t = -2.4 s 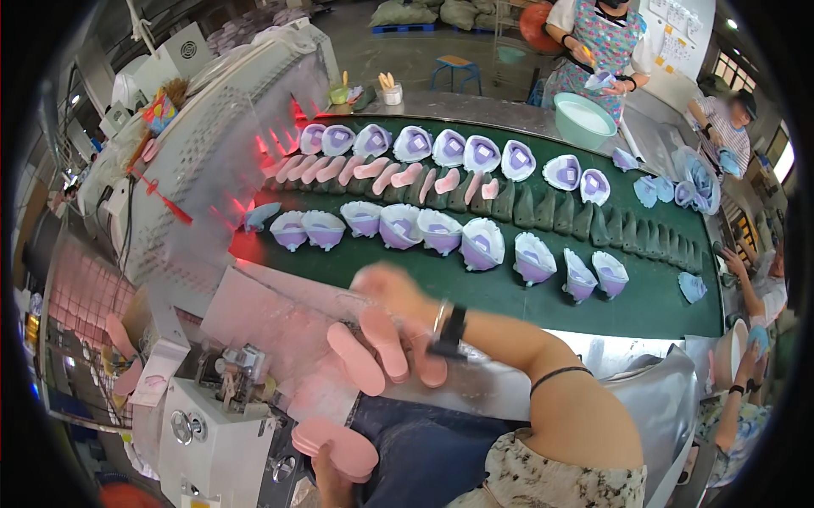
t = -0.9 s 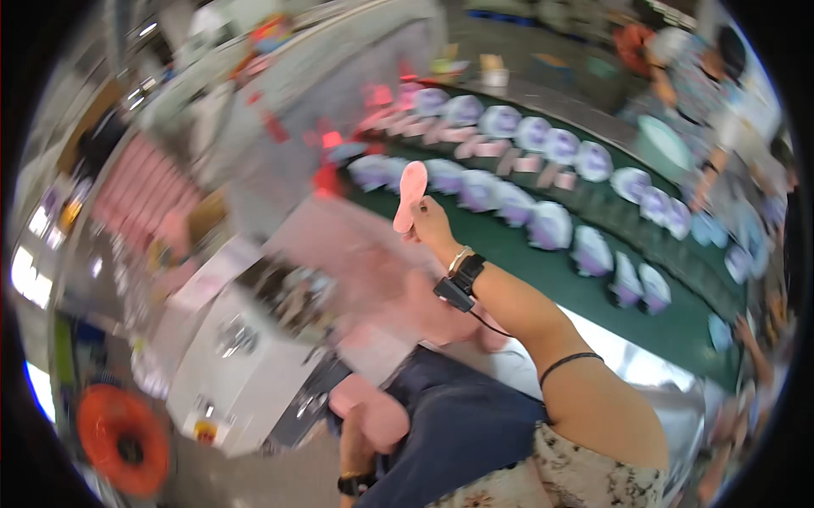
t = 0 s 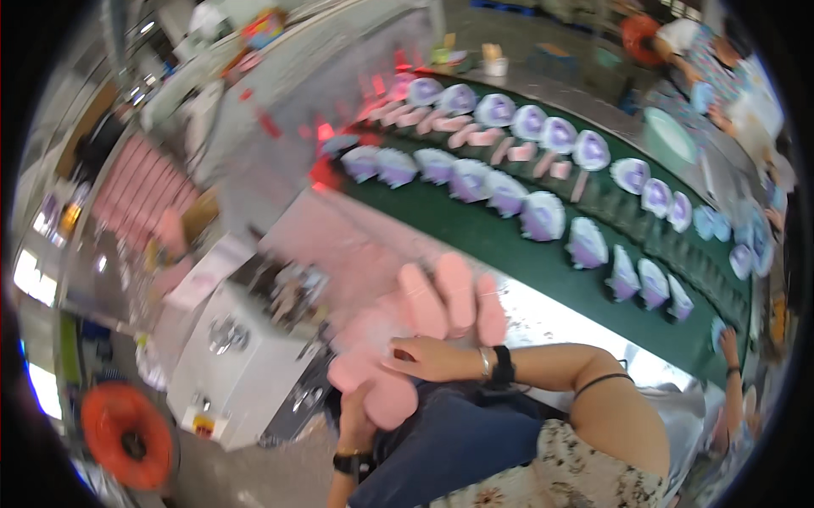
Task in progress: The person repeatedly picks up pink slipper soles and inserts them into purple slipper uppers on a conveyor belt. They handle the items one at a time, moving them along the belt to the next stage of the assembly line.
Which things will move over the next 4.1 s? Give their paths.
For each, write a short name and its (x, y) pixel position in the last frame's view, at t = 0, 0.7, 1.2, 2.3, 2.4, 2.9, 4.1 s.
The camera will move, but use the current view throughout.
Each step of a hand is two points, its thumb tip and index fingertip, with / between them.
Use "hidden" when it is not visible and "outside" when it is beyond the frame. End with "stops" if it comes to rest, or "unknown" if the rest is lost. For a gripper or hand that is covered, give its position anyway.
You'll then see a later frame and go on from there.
stack of pink soles: (376, 390) (362, 420) (352, 418) (362, 398) (353, 407) (360, 425) (380, 405)
pink slipper sole: (369, 359) (322, 270) (336, 216) (586, 182) stops
pink slipper sole: hidden hidden hidden (350, 377) (363, 332) (334, 265) (601, 191)
left hand: (369, 384)/(373, 375) (355, 419)/(365, 402) (341, 417)/(349, 406) (348, 381)/(354, 374) (344, 396)/(359, 387) (352, 422)/(360, 404) (376, 403)/(381, 385)
right hand: (394, 354)/(397, 348) (337, 270)/(336, 254) (348, 221)/(352, 225) (360, 379)/(368, 370) (361, 328)/(364, 318) (342, 265)/(342, 247) (576, 202)/(582, 193)

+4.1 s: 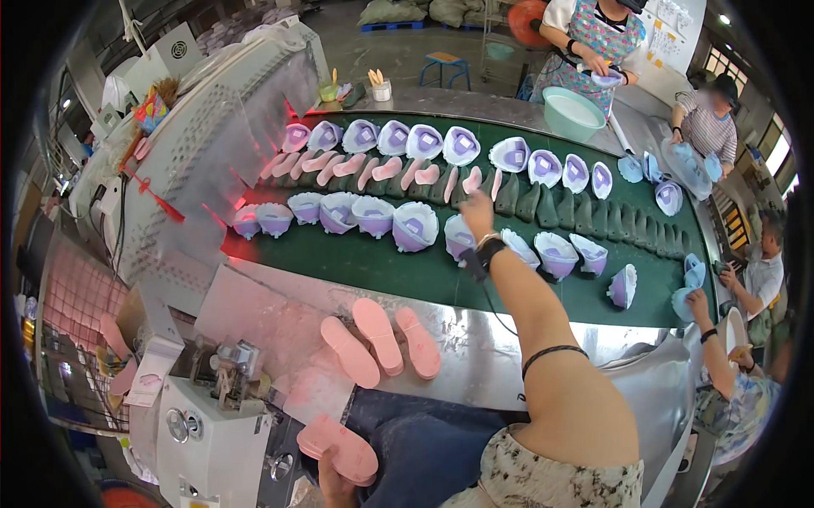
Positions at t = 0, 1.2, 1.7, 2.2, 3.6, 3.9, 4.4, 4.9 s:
stack of pink soles: (338, 448) (335, 472) (334, 462) (342, 449) (335, 479) (334, 468) (341, 453) (343, 454)
pink slipper sole: hidden (254, 356) (374, 239) (509, 188) stops
pink slipper sole: hidden hidden hidden hidden (252, 349) (331, 243) (539, 194) (523, 205)
left hand: (333, 448)/(333, 431) (327, 472)/(330, 453) (327, 460)/(332, 448) (335, 449)/(336, 432) (320, 473)/(327, 461) (322, 466)/(330, 456) (334, 449)/(339, 434) (340, 448)/(344, 440)
right hand: (465, 205)/(469, 194) (260, 331)/(264, 322) (381, 247)/(388, 245) (475, 206)/(476, 194) (253, 324)/(263, 322) (349, 247)/(353, 250) (534, 211)/(538, 203) (345, 427)/(354, 421)

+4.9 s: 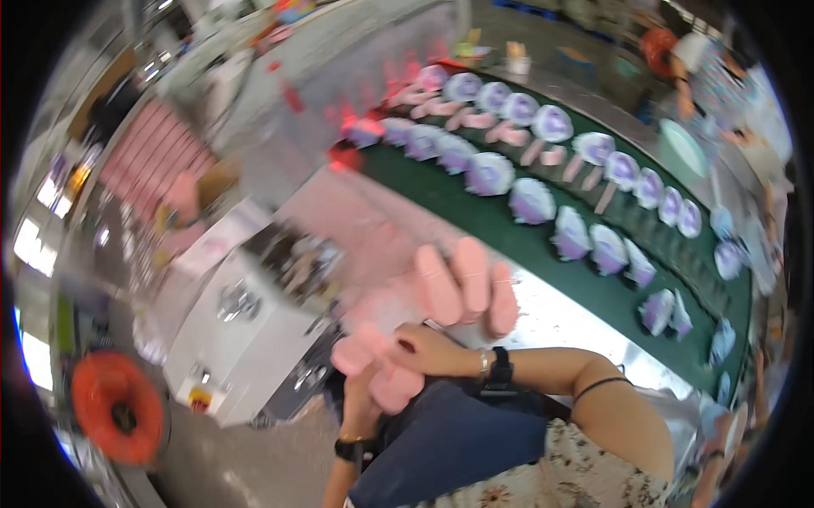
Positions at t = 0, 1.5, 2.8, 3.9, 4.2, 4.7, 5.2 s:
stack of pink soles: (375, 375) (374, 379) (368, 399) (381, 383) (382, 386) (391, 378) (377, 408)
pink slipper sole: (384, 352) (612, 197) (616, 203) stops
pink slipper sole: hidden hidden (340, 252) (629, 215) stops
pink slipper sole: hidden hidden hidden hidden hidden (408, 360) (355, 263)
left hand: (375, 367)/(380, 361) (370, 376)/(377, 364) (355, 389)/(374, 378) (383, 380)/(386, 367) (381, 382)/(387, 371) (395, 372)/(398, 364) (365, 398)/(385, 389)
right hand: (393, 344)/(401, 342) (595, 212)/(600, 211) (361, 254)/(364, 237) (628, 226)/(632, 225) (627, 228)/(631, 226) (414, 351)/(420, 345) (368, 254)/(374, 242)

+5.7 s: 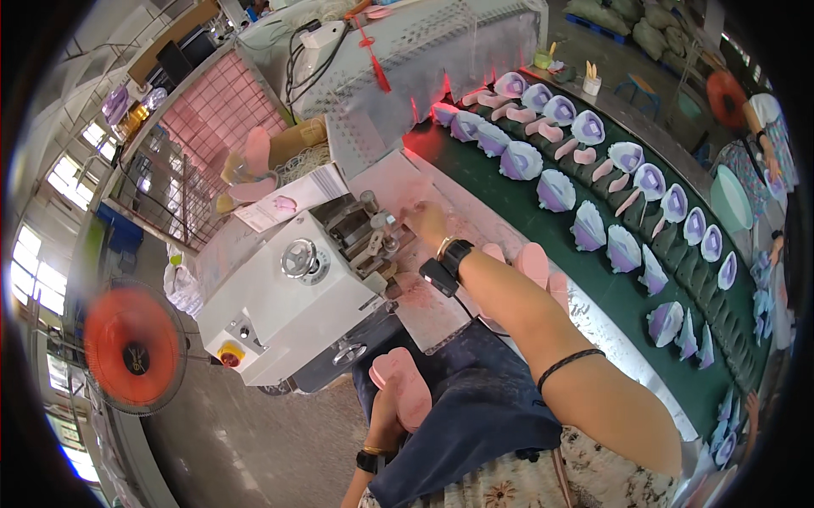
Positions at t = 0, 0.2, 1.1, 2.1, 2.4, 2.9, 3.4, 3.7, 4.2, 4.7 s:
stack of pink soles: (402, 386) (406, 376) (429, 358) (407, 389) (408, 382) (437, 371) (446, 367) (422, 389) (416, 395) (411, 390)
pink slipper sole: (410, 222) (491, 184) (672, 234) stops
pink slipper sole: hidden hidden hidden (417, 243) (455, 177) (683, 255) stops
pink slipper sole: hidden hidden hidden hidden hidden hidden hidden (462, 291) (442, 235) (489, 190)
left hand: (394, 375)/(408, 372) (397, 364)/(409, 363) (429, 351)/(434, 342) (396, 376)/(418, 376) (395, 372)/(410, 371) (430, 359)/(442, 355) (447, 358)/(456, 355) (413, 372)/(434, 370) (403, 381)/(424, 379) (400, 379)/(414, 375)
right hand: (409, 210)/(413, 215) (485, 195)/(485, 196) (488, 303)/(485, 301) (426, 226)/(429, 221) (455, 193)/(454, 198) (668, 264)/(671, 264) (524, 311)/(520, 311) (464, 291)/(465, 290) (449, 231)/(453, 222) (494, 196)/(492, 200)

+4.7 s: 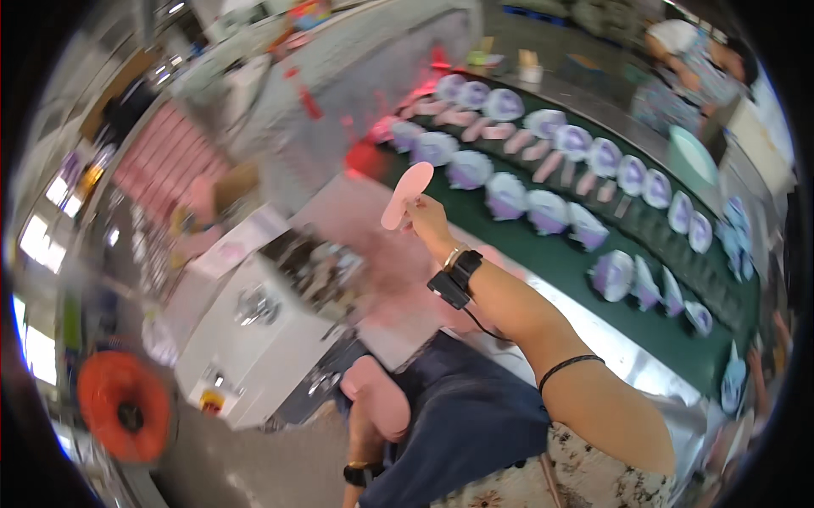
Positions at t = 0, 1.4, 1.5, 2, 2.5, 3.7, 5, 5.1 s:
stack of pink soles: (376, 396) (381, 404) (388, 409) (373, 412) (396, 393) (421, 390) (391, 413) (388, 416)
pink slipper sole: (406, 196) (642, 217) (642, 217) (642, 217) (642, 217) (643, 208) stops
pink slipper sole: hidden (390, 298) (378, 280) (368, 265) (568, 177) (655, 220) stops
left hand: (364, 387)/(376, 381) (360, 389)/(389, 381) (368, 394)/(395, 387) (356, 403)/(377, 396) (382, 380)/(399, 378) (407, 380)/(427, 380) (376, 405)/(397, 400) (375, 408)/(396, 403)
right hand: (413, 199)/(414, 204) (387, 287)/(390, 273) (379, 268)/(383, 251) (369, 252)/(376, 249) (555, 198)/(557, 197) (630, 213)/(632, 212) (398, 266)/(398, 249) (398, 260)/(399, 248)

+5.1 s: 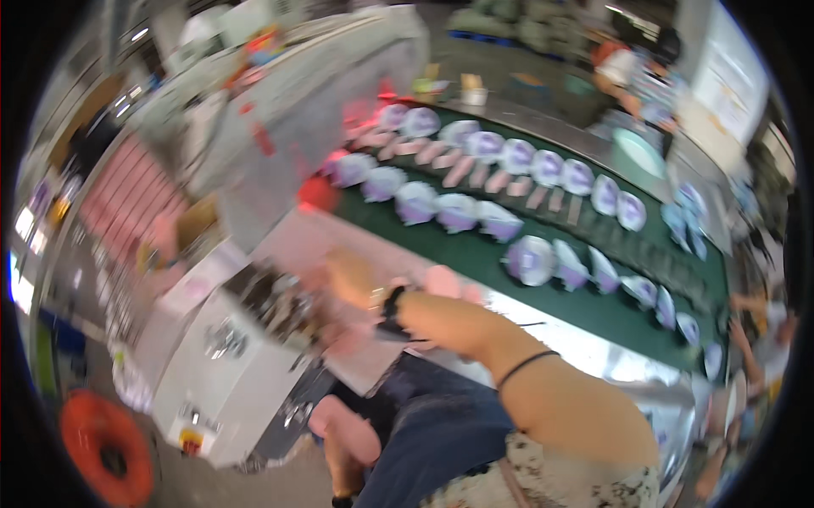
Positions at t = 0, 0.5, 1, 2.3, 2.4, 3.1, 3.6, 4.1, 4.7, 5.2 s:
stack of pink soles: (346, 429) (348, 422) (370, 407) (362, 439) (357, 436) (377, 418) (379, 412) (361, 432) (359, 439) (367, 426)
pink slipper sole: (314, 276) (381, 203) (612, 235) (602, 233) stops
pink slipper sole: hidden hidden hidden (331, 283) (338, 288) (578, 216) (586, 216) stops
pink slipper sole: hidden hidden hidden hidden hidden hidden hidden (362, 314) (337, 294) (513, 207)
left hand: (332, 423)/(351, 416) (335, 420)/(354, 416) (358, 402)/(377, 406) (342, 428)/(363, 420) (338, 429)/(358, 419) (365, 396)/(384, 401) (377, 399)/(381, 392) (341, 416)/(363, 407) (342, 428)/(358, 422) (353, 414)/(368, 409)
right hand: (330, 283)/(330, 272) (373, 224)/(378, 218) (604, 243)/(606, 242) (337, 282)/(340, 274) (331, 293)/(334, 288) (567, 228)/(574, 224) (462, 270)/(459, 270) (362, 312)/(366, 310) (335, 278)/(345, 274) (515, 222)/(516, 223)

